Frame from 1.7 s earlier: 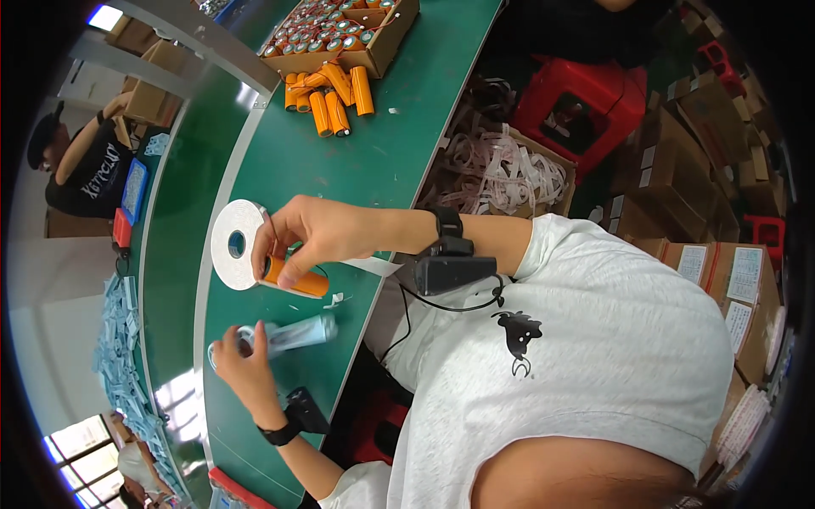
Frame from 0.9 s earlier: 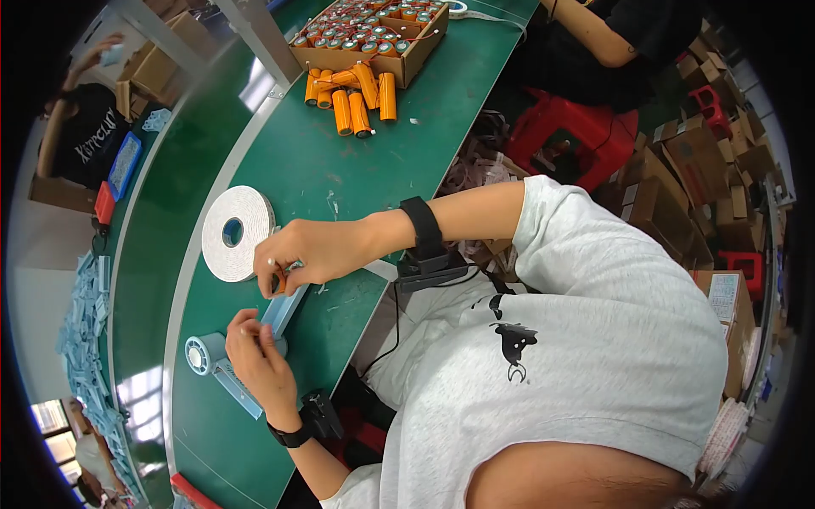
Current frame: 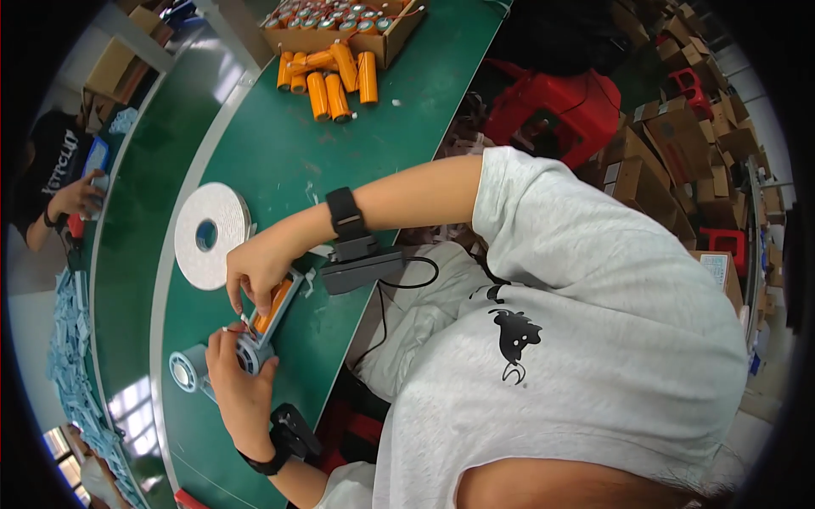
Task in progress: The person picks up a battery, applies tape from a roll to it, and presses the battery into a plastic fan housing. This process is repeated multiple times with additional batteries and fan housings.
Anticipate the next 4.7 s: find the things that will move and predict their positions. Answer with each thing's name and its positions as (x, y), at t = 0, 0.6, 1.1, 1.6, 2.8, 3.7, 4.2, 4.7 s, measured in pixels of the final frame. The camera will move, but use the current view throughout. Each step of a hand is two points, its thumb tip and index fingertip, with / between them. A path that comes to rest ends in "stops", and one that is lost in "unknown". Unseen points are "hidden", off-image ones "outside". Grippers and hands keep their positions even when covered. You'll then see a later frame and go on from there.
white foam tape roll: (211, 235) (211, 235) (212, 234) (183, 267) (172, 274) (270, 231) stops
orange battery: (337, 98) (337, 98) (317, 146) (296, 151) (210, 204) (257, 178) (190, 340) (206, 350)
light blue fan housing: (264, 328) (125, 238) (168, 100) stops
light blue fan housing: (199, 374) (199, 374) (199, 374) (199, 374) (199, 374) (225, 382) (228, 338) (224, 352)
left hand: (253, 358)/(237, 336) (128, 269)/(107, 247) (240, 284)/(200, 247) (236, 273)/(170, 276) (227, 253)/(179, 268) (217, 389)/(185, 351) (237, 350)/(224, 342) (213, 342)/(210, 337)
right hand: (263, 312)/(244, 313) (328, 87)/(330, 82) (326, 173)/(316, 176) (279, 176)/(286, 158) (170, 231)/(166, 208) (241, 220)/(235, 203) (220, 309)/(199, 320) (242, 326)/(230, 325)

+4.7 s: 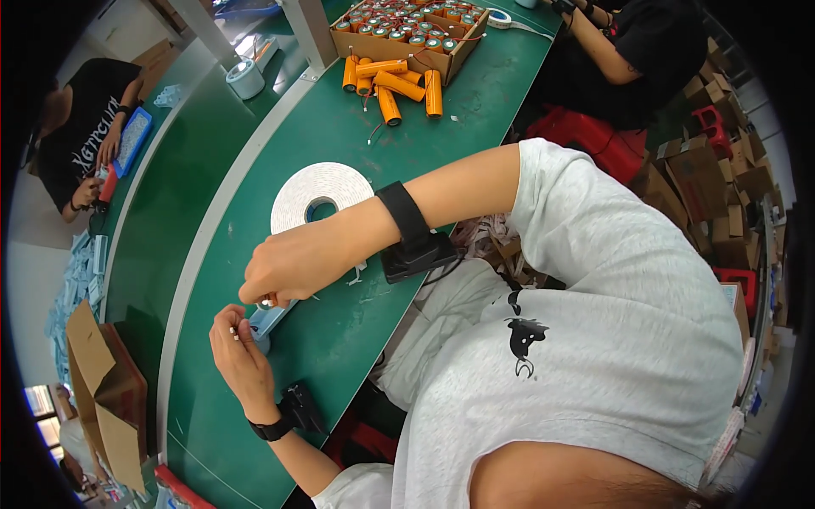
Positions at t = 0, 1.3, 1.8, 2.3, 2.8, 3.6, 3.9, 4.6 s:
white foam tape roll: (322, 210) (322, 210) (322, 210) (329, 211) (227, 231) (209, 258) (209, 264) (270, 260)
orange battery: (270, 300) (263, 284) (172, 155) (308, 55) stops
orange battery: (388, 107) (388, 107) (385, 113) (377, 172) (328, 179) (236, 219) (225, 208) (265, 111)
light blue fan housing: (265, 323) (249, 310) (164, 172) (302, 27) stops
left hand: (241, 321)/(239, 315) (222, 338)/(217, 331) (136, 174)/(132, 191) (340, 273)/(318, 224) (269, 264)/(214, 242) (259, 257)/(202, 261) (265, 263)/(208, 264) (330, 251)/(271, 263)
right hand: (280, 306)/(267, 303) (266, 320)/(239, 314) (372, 98)/(383, 93) (395, 172)/(373, 162) (356, 209)/(346, 200) (229, 206)/(236, 203) (209, 212)/(210, 203) (262, 86)/(254, 86)

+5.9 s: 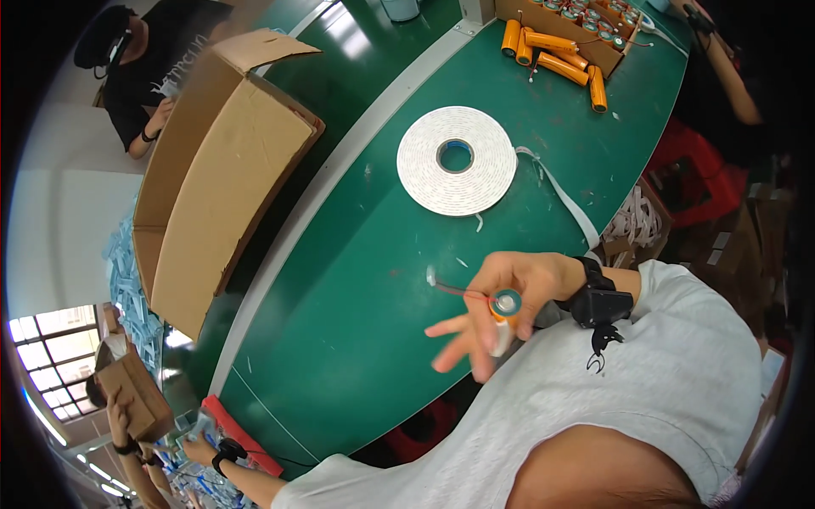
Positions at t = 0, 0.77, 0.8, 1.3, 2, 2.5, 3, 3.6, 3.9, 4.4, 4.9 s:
orange battery: (506, 318) (748, 355) (749, 351) (604, 326) (676, 277) (687, 364) (643, 282) (605, 280) (588, 279) (564, 277) (286, 112)
light blue fan housing: (200, 430) (470, 341) (457, 335) (496, 355) (551, 335) (517, 311) (547, 288) (541, 297) (496, 308) (540, 288) (279, 125)
left hand: (182, 433)/(171, 436) (383, 319)/(355, 294) (376, 325)/(344, 302) (409, 327)/(398, 313) (395, 324)/(384, 310) (407, 311)/(401, 295) (427, 282)/(421, 278) (420, 284)/(416, 284) (410, 285)/(385, 259) (412, 279)/(392, 240) (268, 143)/(240, 126)
right hand: (534, 345)/(483, 347) (549, 323)/(501, 296) (545, 322)/(499, 298) (479, 282)/(419, 252) (500, 258)/(481, 249) (468, 317)/(434, 304) (500, 261)/(477, 243) (482, 288)/(470, 279) (451, 275)/(447, 264) (452, 273)/(426, 246) (594, 90)/(579, 78)

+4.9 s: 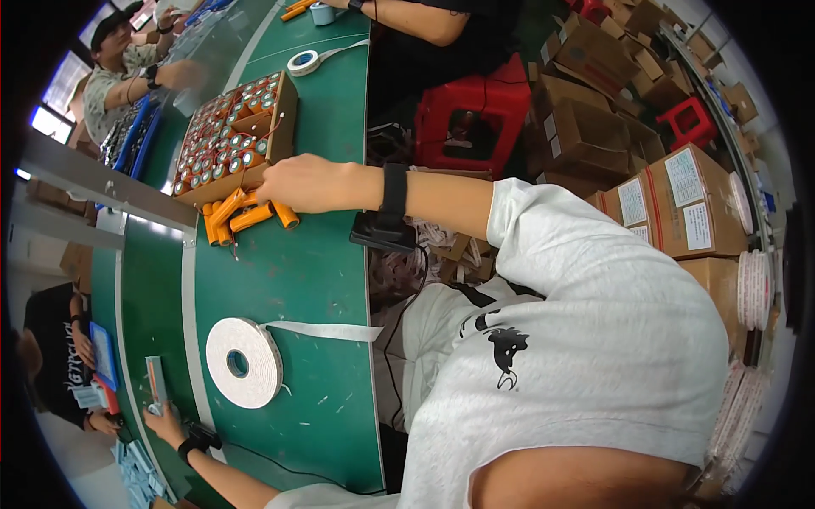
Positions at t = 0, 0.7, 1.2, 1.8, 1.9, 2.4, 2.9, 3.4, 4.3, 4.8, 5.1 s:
white foam tape roll: (243, 363) (223, 397) (203, 451) (210, 441) (203, 442) (247, 386) (254, 370) stops
orange battery: (153, 379) (137, 322) (137, 322) (137, 322) (137, 322) (137, 322) (137, 322) (137, 322) (137, 322) hidden hidden
orange battery: (284, 210) (288, 281) (292, 318) (215, 397) (208, 389) (116, 229) (238, 365) (271, 483) (293, 467) (287, 461) (176, 437)
light blue fan housing: (157, 391) (141, 343) stops
light blue fan housing: outside outside outside outside outside outside outside (284, 485) (288, 498) (282, 488) (179, 458)
left hand: (164, 400)/(139, 401) (271, 397)/(220, 401) (236, 426)/(197, 452) (255, 431)/(209, 442) (252, 426)/(204, 434) (287, 385)/(253, 395) outside (302, 481)/(281, 477) (286, 483)/(273, 481) (305, 484)/(269, 478) (193, 472)/(168, 464)
right hand: (285, 200)/(270, 202) (294, 314)/(283, 307) (292, 354)/(305, 339) (203, 426)/(213, 415) (191, 415)/(201, 409) (118, 191)/(108, 194) (257, 371)/(219, 363) (294, 472)/(268, 475) (299, 448)/(295, 457) (300, 447)/(279, 458) (194, 319)/(181, 313)

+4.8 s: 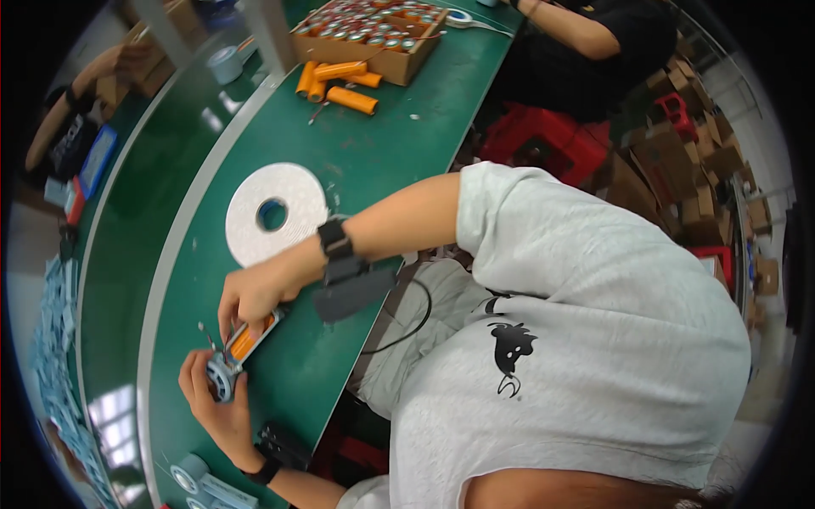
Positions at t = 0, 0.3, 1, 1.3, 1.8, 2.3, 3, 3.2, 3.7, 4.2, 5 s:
white foam tape roll: (276, 216) (276, 216) (275, 214) (191, 224) (202, 257) (245, 281) (286, 239) stops
orange battery: (250, 336) (133, 252) (151, 196) (166, 162) (210, 91) stops
orange battery: (352, 101) (352, 101) (377, 176) (402, 215) (258, 188) (254, 138) (363, 115) (316, 166) (264, 354) hidden hidden
light blue fan housing: (237, 356) (124, 272) (202, 112) stops
light blue fan housing: (209, 484) (209, 484) (209, 484) (209, 484) (209, 484) (209, 484) (213, 481) (252, 392) (269, 375) (253, 387) (258, 384)
left hand: (238, 384)/(205, 356) (122, 311)/(102, 285) (294, 277)/(268, 224) (248, 263)/(184, 230) (245, 292)/(199, 256) (300, 286)/(233, 289) (198, 473)/(172, 463) (221, 385)/(196, 395) (254, 401)/(246, 384) (250, 386)/(239, 383) (230, 371)/(223, 362)
right hand: (258, 340)/(227, 342) (256, 133)/(246, 122) (348, 196)/(349, 205) (380, 244)/(370, 241) (226, 201)/(239, 208) (227, 126)/(217, 130) (387, 99)/(337, 100) (299, 194)/(262, 171) (266, 369)/(221, 368) (286, 365)/(277, 359) (271, 365)/(268, 361)

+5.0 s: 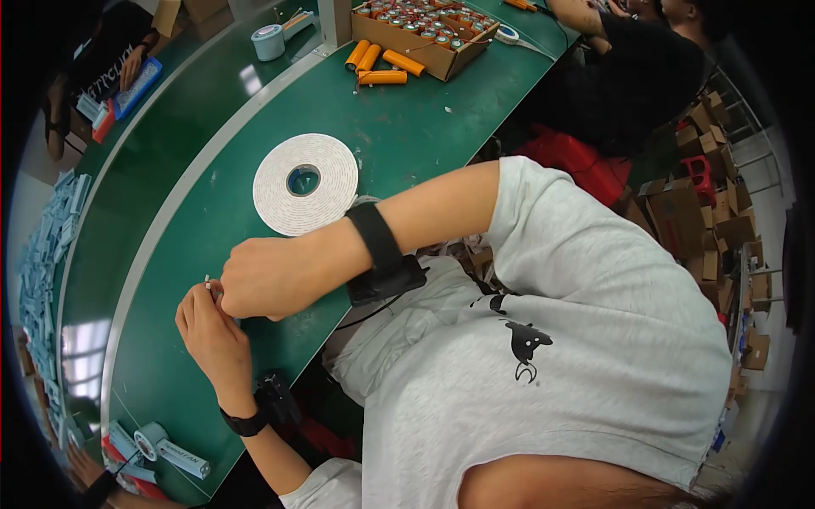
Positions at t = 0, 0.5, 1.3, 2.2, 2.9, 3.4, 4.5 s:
white foam tape roll: (306, 185) (306, 185) (306, 185) (331, 149) (242, 252) (239, 226) (214, 195)
orange battery: hidden hidden (267, 285) (329, 16) (329, 16) (329, 16) hidden
orange battery: (382, 78) (382, 78) (382, 78) (382, 78) (379, 120) (338, 174) (284, 48)
light blue fan housing: (241, 301) (246, 296) (236, 307) (292, 35) stops
left hand: (214, 298)/(210, 287) (222, 295)/(218, 282) (232, 328)/(188, 302) (267, 188)/(264, 94) (218, 263)/(205, 228) (285, 260)/(243, 216) (283, 202)/(230, 188)
right hand: (257, 301)/(255, 296) (267, 298)/(254, 295) (266, 296)/(237, 282) (363, 148)/(347, 126) (379, 129)/(350, 120) (331, 206)/(341, 197) (294, 18)/(293, 18)

